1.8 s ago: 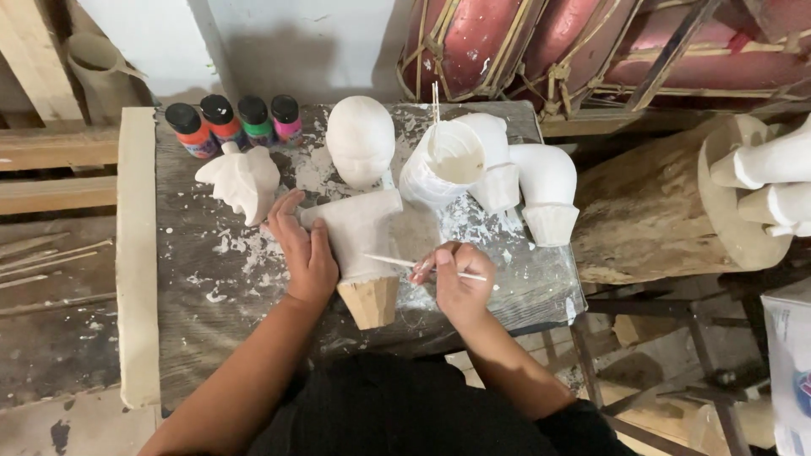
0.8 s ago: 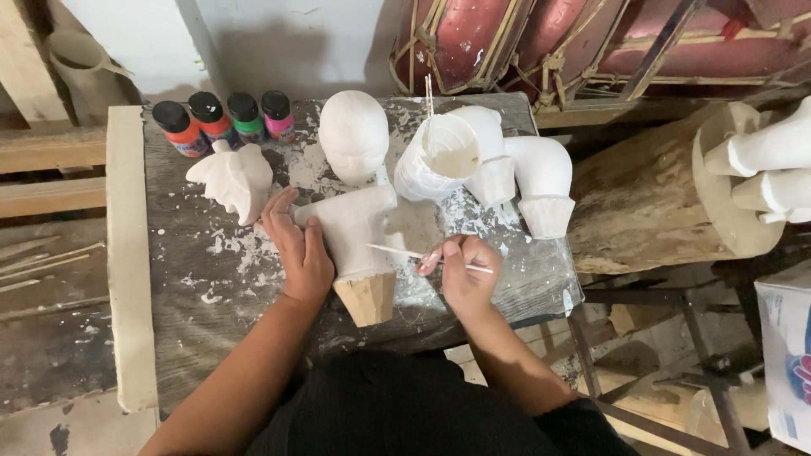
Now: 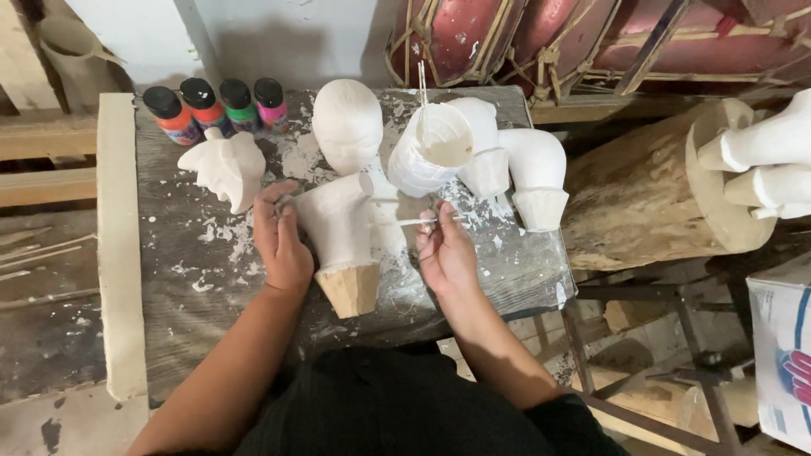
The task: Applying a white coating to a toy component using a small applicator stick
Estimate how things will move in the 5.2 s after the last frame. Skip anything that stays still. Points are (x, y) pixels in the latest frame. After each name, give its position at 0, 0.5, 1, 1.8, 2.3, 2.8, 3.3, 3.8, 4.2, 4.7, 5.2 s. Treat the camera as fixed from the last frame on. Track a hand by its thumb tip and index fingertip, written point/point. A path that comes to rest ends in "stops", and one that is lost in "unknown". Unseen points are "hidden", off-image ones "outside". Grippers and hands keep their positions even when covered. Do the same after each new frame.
thin white applicator brush: (424, 220) (418, 238) (416, 243) (426, 230) (424, 230) (483, 134) (449, 143) hidden hidden hidden hidden
right hand: (447, 209)/(438, 205) (438, 224)/(439, 227) (433, 229)/(437, 233) (447, 214)/(451, 219) (442, 211)/(446, 217) (515, 108)/(495, 101) (439, 145)/(439, 140) (446, 124)/(440, 124) (439, 141)/(434, 143) (446, 128)/(441, 129) (450, 128)/(442, 128)

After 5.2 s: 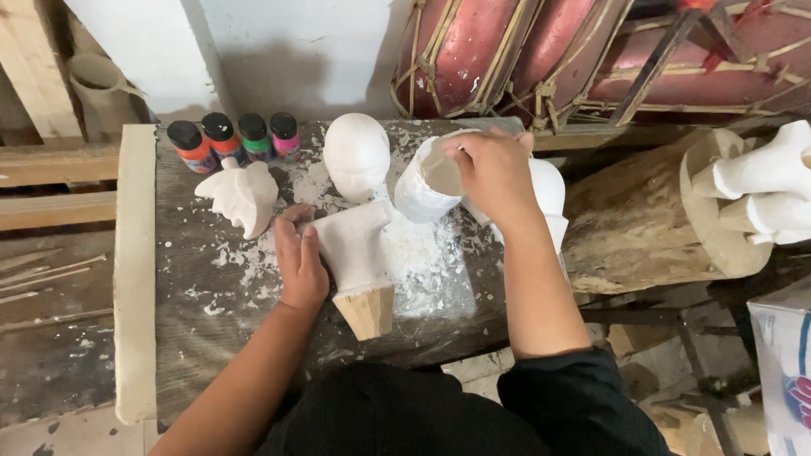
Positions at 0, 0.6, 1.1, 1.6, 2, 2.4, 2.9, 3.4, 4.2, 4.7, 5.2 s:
thin white applicator brush: hidden hidden hidden hidden (453, 170) (455, 166) (457, 160) (457, 159) (453, 167) (482, 149) (503, 141)
right hand: (452, 156)/(445, 156) (454, 161)/(451, 160) (445, 166)/(431, 172) (450, 177)/(444, 184) (443, 175)/(437, 180) (454, 169)/(449, 171) (445, 164)/(437, 164) (444, 164)/(436, 166) (440, 165)/(433, 170) (511, 126)/(505, 121) (539, 117)/(534, 112)

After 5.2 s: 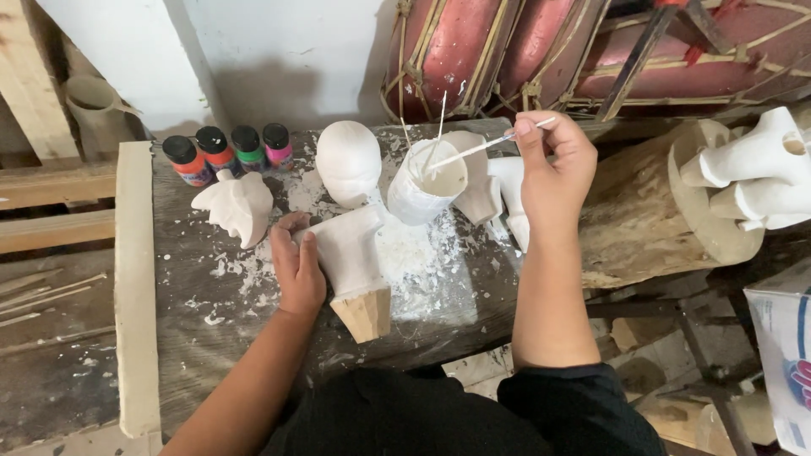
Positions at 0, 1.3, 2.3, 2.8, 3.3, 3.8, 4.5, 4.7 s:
thin white applicator brush: (489, 143) (450, 179) (447, 181) (448, 173) (472, 162) (489, 159) (432, 237) (435, 248)
right hand: (521, 118)/(517, 113) (441, 176)/(444, 173) (438, 182)/(439, 173) (445, 173)/(445, 164) (499, 146)/(499, 143) (532, 145)/(532, 144) (463, 226)/(459, 225) (467, 234)/(465, 234)

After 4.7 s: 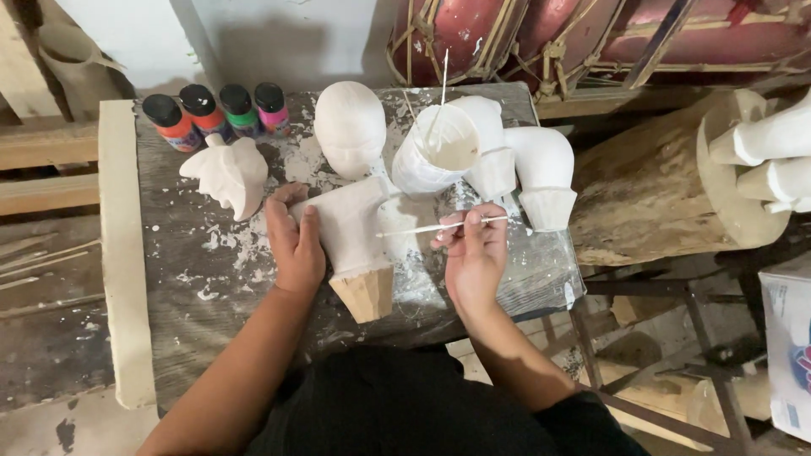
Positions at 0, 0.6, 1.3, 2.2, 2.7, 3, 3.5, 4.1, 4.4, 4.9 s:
thin white applicator brush: (442, 227) (434, 238) (439, 238) (437, 237) (435, 234) (438, 233) (437, 233) (422, 218) (426, 213) (389, 212)
right hand: (477, 213)/(475, 212) (463, 226)/(463, 222) (468, 229)/(469, 225) (465, 229)/(467, 225) (465, 227)/(466, 223) (472, 225)/(472, 222) (469, 225)/(471, 221) (447, 206)/(446, 207) (454, 204)/(453, 204) (409, 199)/(412, 207)

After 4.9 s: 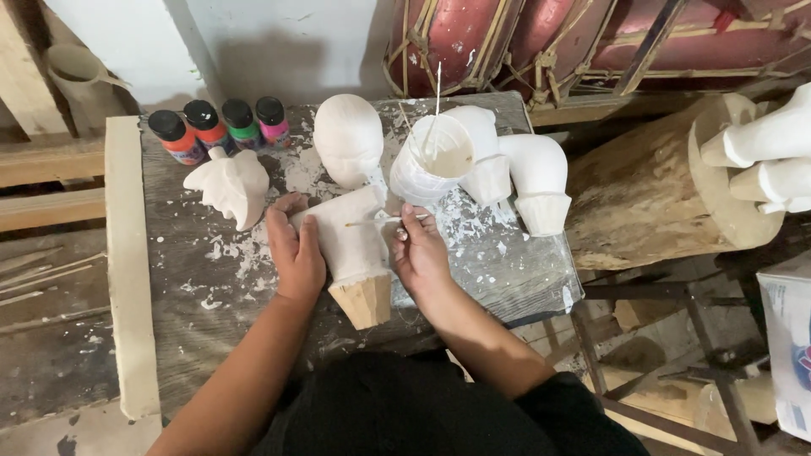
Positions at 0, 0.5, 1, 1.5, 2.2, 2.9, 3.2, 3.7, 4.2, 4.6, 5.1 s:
thin white applicator brush: (388, 220) (391, 226) (396, 226) (403, 233) (425, 225) (439, 218) (427, 223) (427, 226) (428, 230) stops
right hand: (407, 207)/(410, 215) (409, 209)/(415, 222) (413, 205)/(419, 222) (422, 203)/(432, 223) (454, 213)/(453, 218) (467, 209)/(465, 213) (458, 210)/(457, 215) (457, 215)/(457, 219) (457, 214)/(456, 218) (457, 219)/(457, 223) (460, 219)/(460, 224)

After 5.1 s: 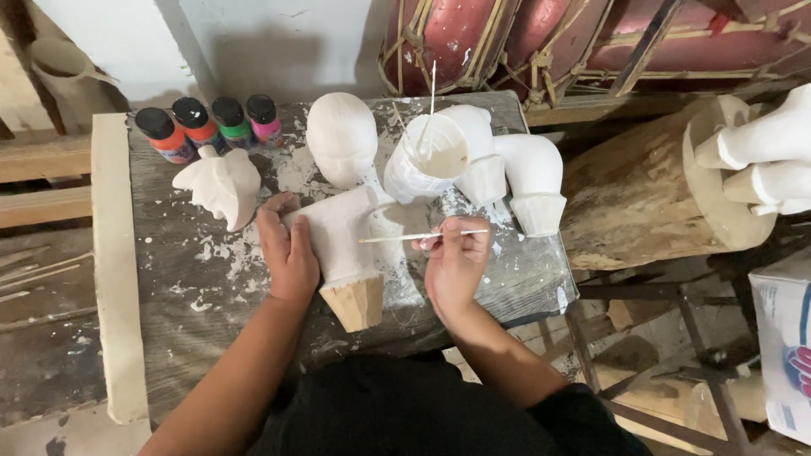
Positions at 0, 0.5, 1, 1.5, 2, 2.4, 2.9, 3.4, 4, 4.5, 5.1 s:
thin white applicator brush: (423, 236) (422, 232) (426, 229) (427, 225) (429, 220) (429, 223) (437, 223) (424, 224) (417, 237) (421, 229) (396, 225)
left hand: (297, 217)/(288, 200) (298, 217)/(289, 200) (298, 215)/(287, 198) (296, 216)/(289, 198) (295, 213)/(292, 198) (295, 215)/(290, 200) (281, 219)/(287, 197) (274, 223)/(281, 205) (274, 225)/(282, 209) (283, 218)/(285, 202) (292, 219)/(287, 200)
right hand: (454, 220)/(455, 225) (454, 218)/(453, 221) (456, 212)/(456, 217) (453, 209)/(453, 214) (458, 206)/(458, 211) (456, 207)/(455, 211) (488, 203)/(469, 204) (452, 212)/(446, 221) (429, 242)/(422, 236) (425, 236)/(422, 226) (407, 227)/(400, 220)

